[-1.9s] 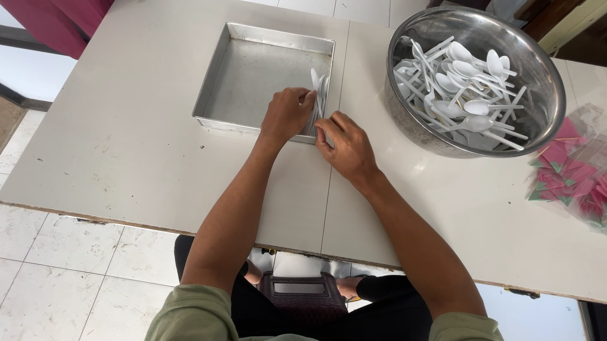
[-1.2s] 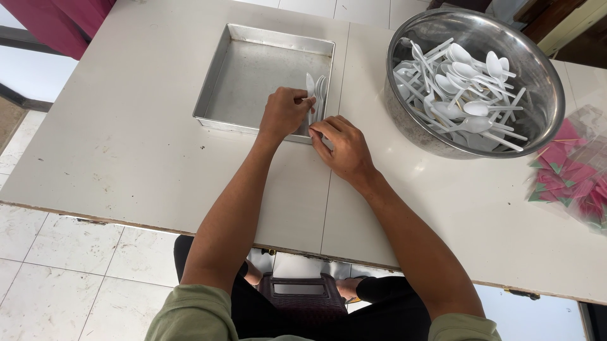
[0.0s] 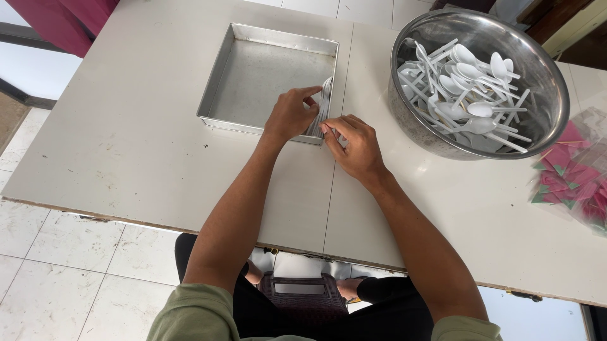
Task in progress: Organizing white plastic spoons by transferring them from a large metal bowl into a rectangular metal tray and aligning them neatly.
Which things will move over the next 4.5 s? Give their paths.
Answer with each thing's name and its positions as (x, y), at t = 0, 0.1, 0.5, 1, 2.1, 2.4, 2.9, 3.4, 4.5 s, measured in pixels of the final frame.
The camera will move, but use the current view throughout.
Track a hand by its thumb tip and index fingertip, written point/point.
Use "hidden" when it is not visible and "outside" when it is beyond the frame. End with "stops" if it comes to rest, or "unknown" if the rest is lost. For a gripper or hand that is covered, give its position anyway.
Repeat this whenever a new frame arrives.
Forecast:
left hand: (316, 108)/(319, 88) (315, 112)/(320, 87) (319, 118)/(319, 88) (321, 117)/(313, 84) (319, 116)/(308, 84) (312, 113)/(303, 84) (313, 106)/(304, 88) (319, 106)/(321, 82) (313, 114)/(318, 106)

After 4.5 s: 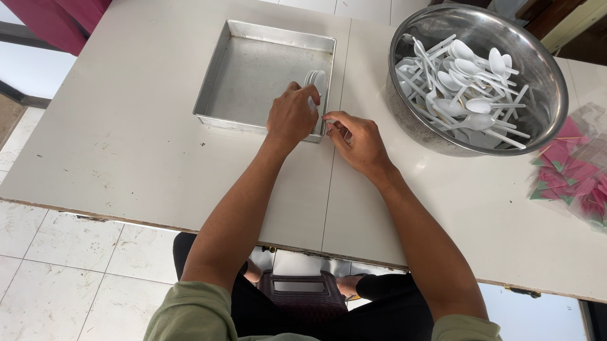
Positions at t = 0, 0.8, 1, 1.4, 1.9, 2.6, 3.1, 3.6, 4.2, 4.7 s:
white plastic spoon: (424, 61) (424, 61) (424, 61) (424, 61) (424, 61) (425, 62) (444, 42) (314, 80) (302, 84) (312, 100)
left hand: (310, 111)/(315, 104) (314, 106)/(311, 81) (311, 103)/(314, 80) (313, 103)/(310, 79) (316, 104)/(316, 78) (316, 109)/(319, 81) (318, 109)/(316, 81) (304, 85)/(305, 74) (303, 83)/(294, 71) (310, 103)/(306, 91)
right hand: (331, 128)/(324, 119) (331, 128)/(323, 120) (330, 128)/(324, 120) (329, 128)/(323, 119) (331, 127)/(323, 120) (436, 80)/(438, 86) (468, 74)/(464, 73) (327, 122)/(328, 127) (332, 121)/(320, 114) (338, 118)/(328, 116)

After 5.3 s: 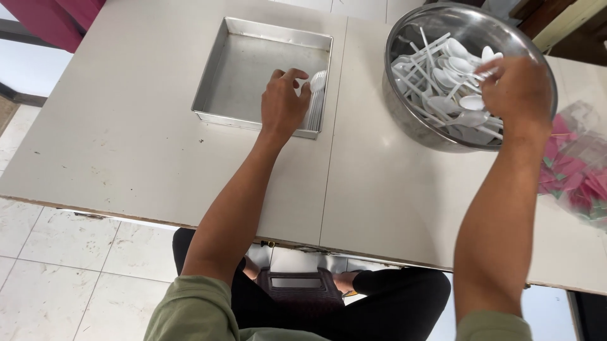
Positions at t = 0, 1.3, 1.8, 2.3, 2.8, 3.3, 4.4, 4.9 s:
white plastic spoon: (478, 102) (390, 64) (304, 64) (306, 94) hidden hidden hidden hidden
left hand: (305, 85)/(306, 78) (337, 80)/(349, 85) (296, 77)/(306, 72) (301, 110)/(302, 91) (307, 103)/(307, 91) (311, 103)/(309, 96) (307, 112)/(299, 91) (321, 110)/(305, 90)
right hand: (499, 81)/(475, 77) (408, 48)/(415, 72) (350, 101)/(345, 91) (342, 119)/(335, 122) (343, 120)/(336, 123) (460, 67)/(453, 62) (472, 106)/(476, 106) (465, 108)/(471, 102)

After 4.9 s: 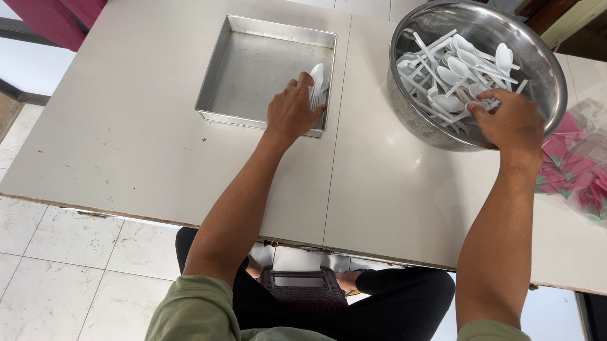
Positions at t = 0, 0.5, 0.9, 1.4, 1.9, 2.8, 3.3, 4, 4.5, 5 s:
stack of white plastic spoons: (317, 93) (316, 93) (314, 94) (316, 93) (320, 96) (317, 103) stops
white plastic spoon: hidden (465, 100) (456, 97) (499, 64) (369, 83) (324, 85) (312, 83) (302, 87) (311, 91) hidden
left hand: (324, 108)/(308, 87) (320, 105)/(302, 86) (315, 99)/(300, 98) (313, 98)/(302, 100) (311, 95)/(316, 96) (316, 96)/(317, 94) (302, 89)/(309, 104) (296, 90)/(295, 88) (306, 102)/(309, 95) (309, 99)/(311, 89)
right hand: (471, 105)/(477, 99) (449, 106)/(464, 95) (445, 103)/(453, 93) (527, 44)/(521, 47) (394, 64)/(406, 45) (333, 76)/(336, 67) (344, 67)/(336, 59) (324, 82)/(315, 81) (319, 85)/(314, 79) (320, 87)/(317, 74)

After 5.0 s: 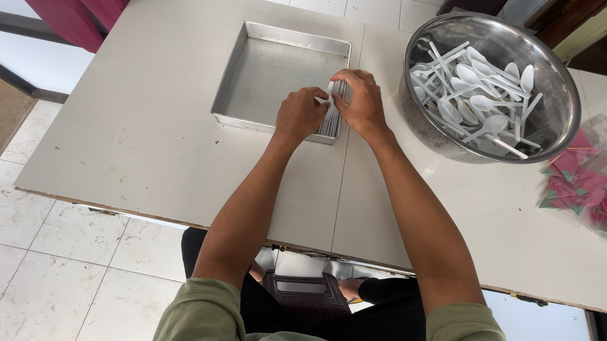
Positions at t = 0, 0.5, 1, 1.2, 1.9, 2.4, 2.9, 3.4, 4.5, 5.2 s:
white plastic spoon: (494, 103) (497, 104) (500, 105) (504, 99) (351, 103) (335, 88) (320, 85) (325, 98) hidden hidden
left hand: (324, 105)/(325, 95) (330, 110)/(327, 98) (326, 105)/(326, 101) (325, 104)/(326, 100) (322, 102)/(326, 97) (329, 104)/(325, 94) (313, 98)/(313, 91) (319, 107)/(321, 97) (327, 110)/(324, 87) (327, 110)/(326, 88)
right hand: (335, 94)/(333, 80) (457, 53)/(454, 41) (486, 114)/(485, 95) (508, 94)/(503, 91) (363, 92)/(365, 79) (343, 77)/(345, 65) (333, 88)/(329, 85) (335, 90)/(331, 83) (337, 95)/(338, 84) (341, 97)/(335, 87)

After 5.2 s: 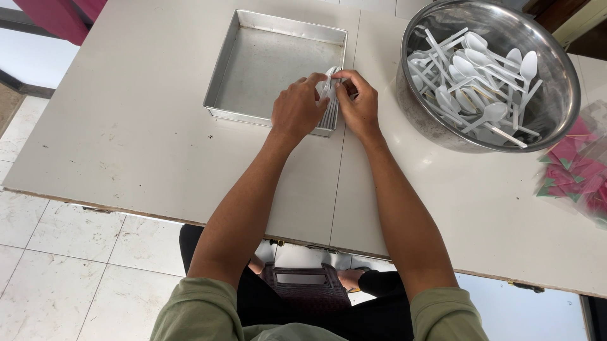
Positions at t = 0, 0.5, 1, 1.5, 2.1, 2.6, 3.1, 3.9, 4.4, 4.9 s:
stack of white plastic spoons: (328, 99) (328, 99) (329, 96) (333, 94) (335, 92) (334, 94) (331, 103) (326, 98) (320, 87) (318, 95)
white plastic spoon: hidden hidden hidden (472, 73) (475, 55) (415, 32) (323, 78) (278, 80) (296, 85) (305, 87)
left hand: (324, 99)/(322, 77) (323, 99)/(321, 78) (322, 100)/(324, 79) (325, 99)/(326, 79) (326, 97)/(328, 77) (321, 90)/(325, 78) (304, 81)/(315, 73) (281, 87)/(275, 75) (289, 98)/(292, 91) (300, 98)/(298, 84)
right hand: (338, 85)/(332, 75) (340, 86)/(337, 77) (385, 41)/(376, 39) (469, 84)/(459, 63) (473, 67)/(468, 52) (456, 18)/outside (330, 78)/(329, 52) (321, 91)/(311, 84) (316, 109)/(306, 109) (333, 93)/(320, 92)

